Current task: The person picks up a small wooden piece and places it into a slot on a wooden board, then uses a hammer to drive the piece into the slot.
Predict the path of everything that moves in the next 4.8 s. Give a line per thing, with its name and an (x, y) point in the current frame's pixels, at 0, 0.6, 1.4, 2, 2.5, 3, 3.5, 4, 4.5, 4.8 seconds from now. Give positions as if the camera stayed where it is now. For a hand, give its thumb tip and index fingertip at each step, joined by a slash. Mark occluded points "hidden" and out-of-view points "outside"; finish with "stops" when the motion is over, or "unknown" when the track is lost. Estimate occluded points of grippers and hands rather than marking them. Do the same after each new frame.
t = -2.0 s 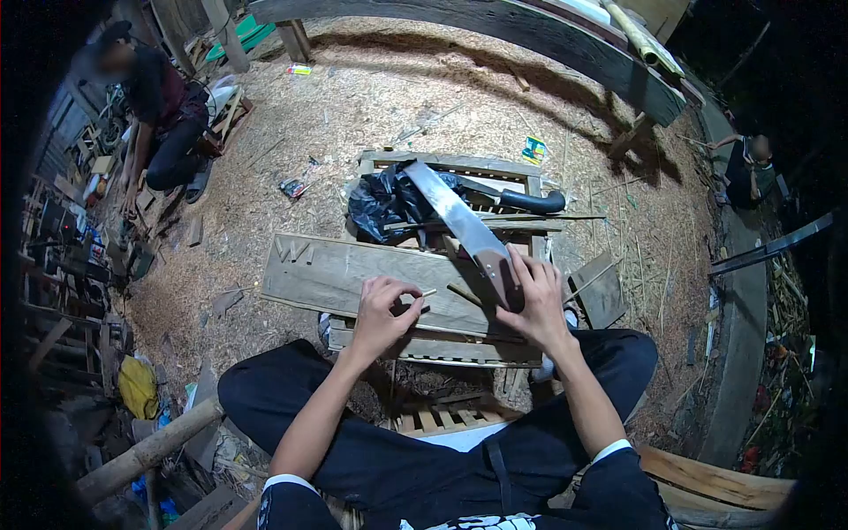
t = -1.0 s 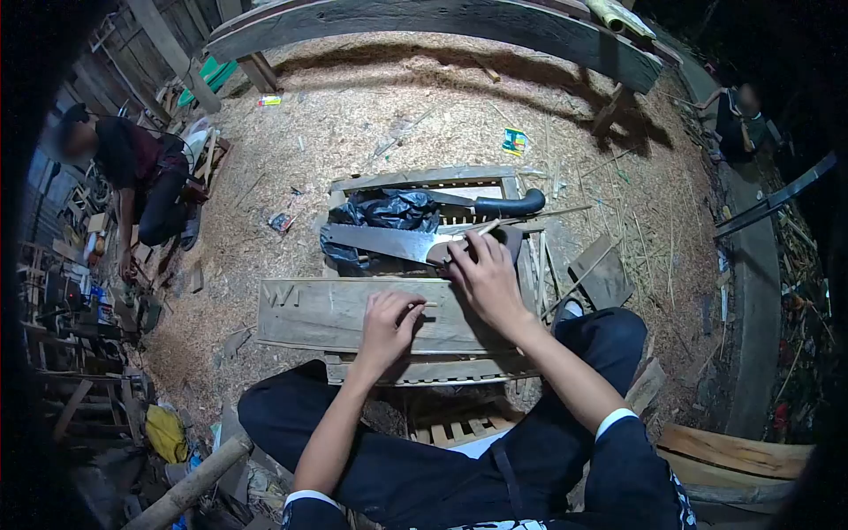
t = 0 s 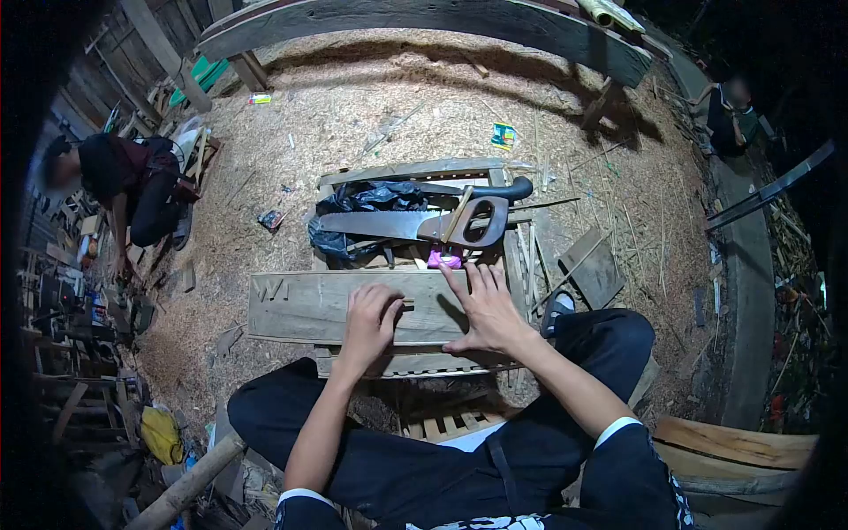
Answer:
flat grey wooden board: (382, 307) (411, 321) (426, 321) (448, 330) (439, 331) stops
small wooden piece: (405, 303) (419, 300) (419, 286) (429, 302) (395, 326) (379, 311) (370, 311) stops
left hand: (398, 301)/(397, 293) (412, 299)/(409, 292) (404, 284)/(402, 279) (425, 313)/(423, 303) (393, 333)/(388, 323) (369, 332)/(358, 306) (356, 322)/(352, 304) (356, 319)/(355, 305) stops
right hand: (446, 343)/(447, 259) (502, 353)/(500, 278) (465, 362)/(441, 291) (516, 361)/(489, 295) (414, 332)/(399, 316) (394, 313)/(380, 300) (387, 314)/(380, 303) stops

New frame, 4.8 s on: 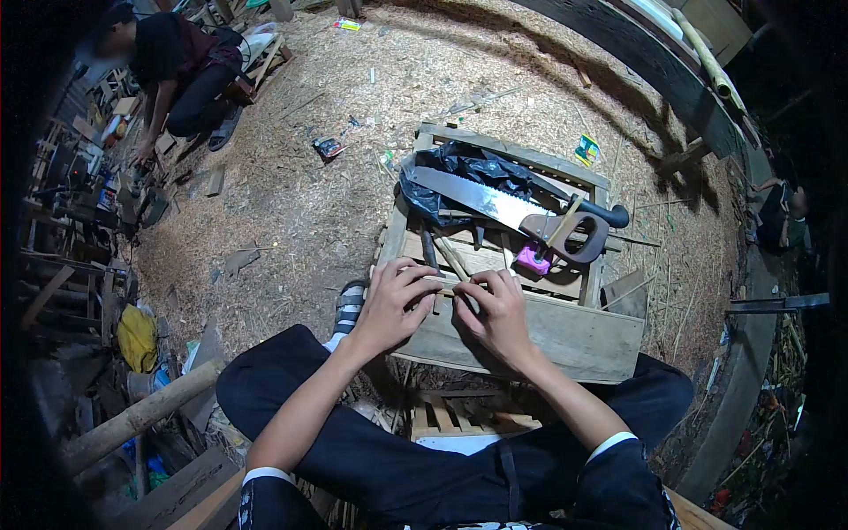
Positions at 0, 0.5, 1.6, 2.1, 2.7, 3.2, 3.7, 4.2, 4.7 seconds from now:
left hand: (431, 296)/(438, 281) (432, 298)/(437, 284) (422, 239)/(425, 217) (443, 224)/(442, 184) (453, 215)/(447, 176) (447, 214)/(439, 177) (448, 214)/(442, 180) (440, 209)/(433, 180) (486, 249)/(488, 237)
right hand: (461, 300)/(461, 284) (459, 300)/(461, 285) (484, 267)/(484, 245) (466, 219)/(474, 183) (458, 182)/(456, 173) (457, 182)/(455, 181) (460, 167)/(465, 169) (456, 163)/(459, 163) (499, 238)/(499, 240)

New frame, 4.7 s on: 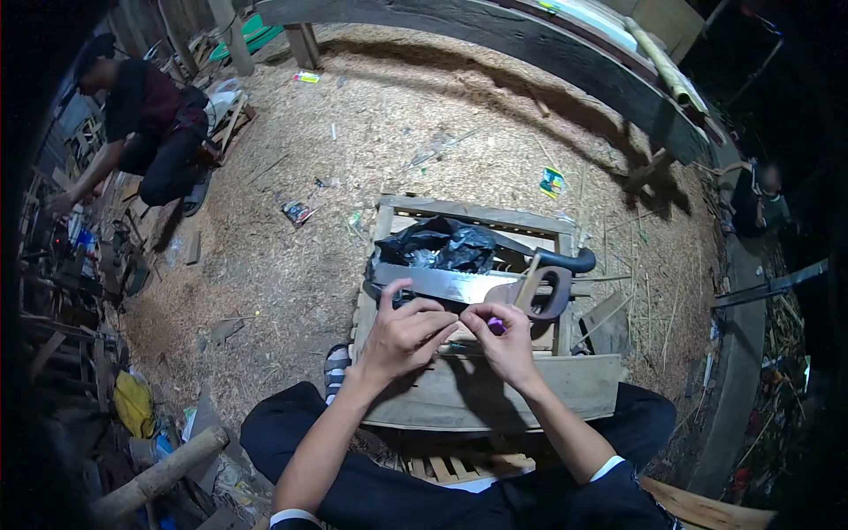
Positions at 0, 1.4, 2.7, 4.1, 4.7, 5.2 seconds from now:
hammer with wooden handle: hidden (526, 294) (517, 325) (437, 338) (443, 331) (436, 325)
small metal nail: (460, 318) hidden (439, 310) hidden hidden (408, 363)
left hand: (451, 328)/(451, 317) (459, 316)/(460, 304) (430, 313)/(431, 308) (418, 382)/(412, 355) (398, 372)/(396, 367) (405, 366)/(399, 361)
right hand: (463, 314)/(464, 314) (546, 303)/(547, 282) (561, 351)/(556, 332) (429, 389)/(431, 373) (432, 380)/(435, 363) (433, 371)/(431, 355)

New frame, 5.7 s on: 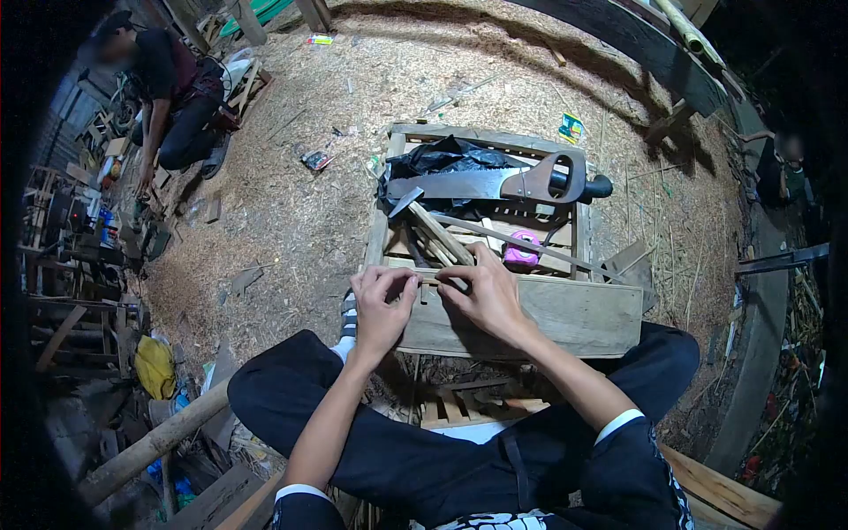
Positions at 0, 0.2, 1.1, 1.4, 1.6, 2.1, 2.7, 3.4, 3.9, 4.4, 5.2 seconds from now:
hammer with wooden handle: (447, 238) (447, 239) (446, 241) (442, 243) (442, 240) (563, 253) (644, 258) (621, 273) (620, 271) (633, 265) (523, 262)
small metal nail: (421, 276) (423, 276) (429, 276) (421, 274) (419, 273) (506, 263) (592, 252) (579, 252) (583, 252) (585, 252) hidden
left hand: (414, 278)/(410, 273) (417, 280)/(413, 276) (427, 278)/(423, 271) (418, 275)/(413, 271) (417, 275)/(411, 269) (476, 288)/(480, 277) (588, 248)/(588, 241) (580, 249)/(575, 245) (583, 250)/(577, 245) (585, 250)/(578, 245) (460, 274)/(453, 256)
right hand: (444, 287)/(443, 271) (444, 287)/(443, 271) (443, 286)/(443, 271) (442, 287)/(441, 267) (443, 289)/(443, 260) (562, 287)/(578, 238) (651, 280)/(647, 267) (630, 287)/(626, 273) (627, 289)/(627, 270) (638, 287)/(640, 269) (539, 308)/(527, 286)

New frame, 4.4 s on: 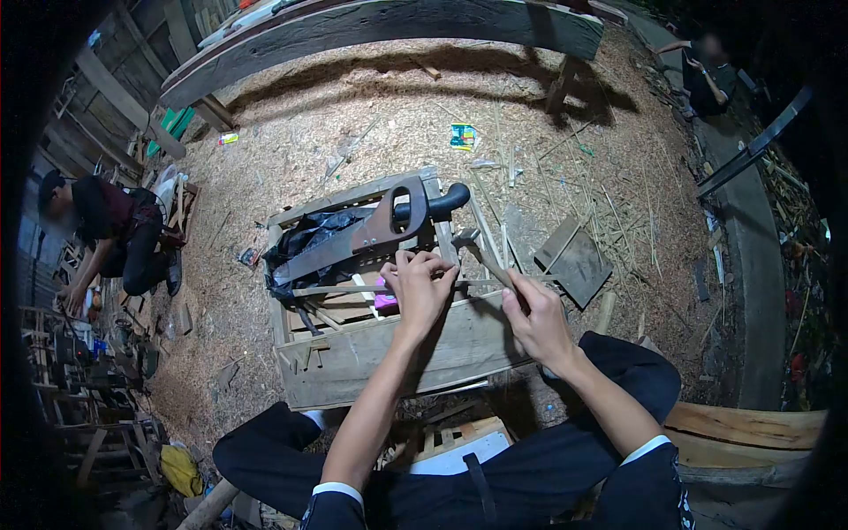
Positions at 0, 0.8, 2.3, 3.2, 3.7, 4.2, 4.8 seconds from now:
hammer with wooden handle: (493, 268) (351, 316) (323, 322) (327, 309) stops
small metal nail: (457, 269) hidden hidden (311, 343) (311, 342) hidden hidden
left hand: (455, 267)/(448, 265) (315, 340)/(306, 327) (316, 356)/(315, 350) (308, 345)/(306, 340) (310, 346)/(306, 341) stops
right hand: (505, 290)/(508, 267) (385, 350)/(361, 336) (331, 357)/(333, 346) (328, 346)/(326, 333) stops

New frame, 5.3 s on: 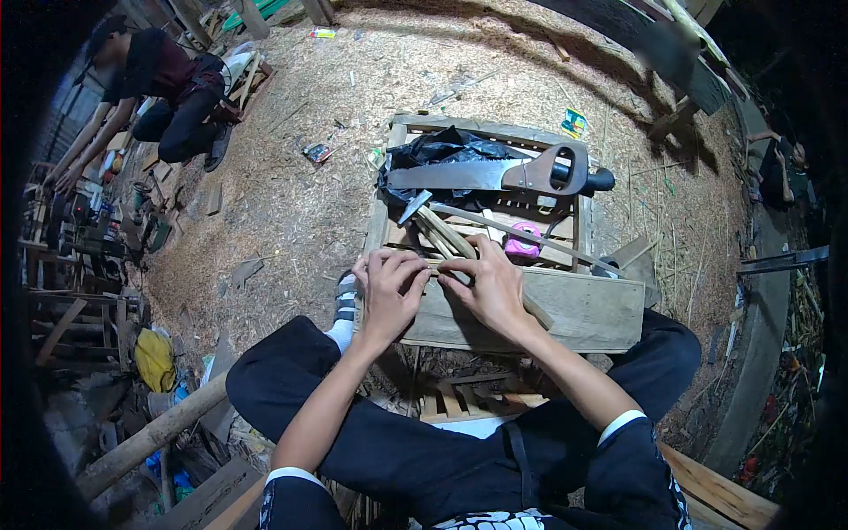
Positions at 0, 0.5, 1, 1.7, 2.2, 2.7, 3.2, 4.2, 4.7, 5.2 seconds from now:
hammer with wooden handle: (457, 241) (456, 240) (484, 285) (467, 282) (459, 283) (461, 282) (459, 283) (465, 284) (464, 286) (486, 256)
right hand: (444, 276)/(446, 262) (449, 272)/(450, 243) (489, 302)/(486, 274) (473, 300)/(469, 274) (468, 301)/(464, 272) (468, 300)/(466, 272) (467, 301)/(465, 274) (468, 302)/(465, 270) (468, 303)/(464, 272) (491, 266)/(496, 247)

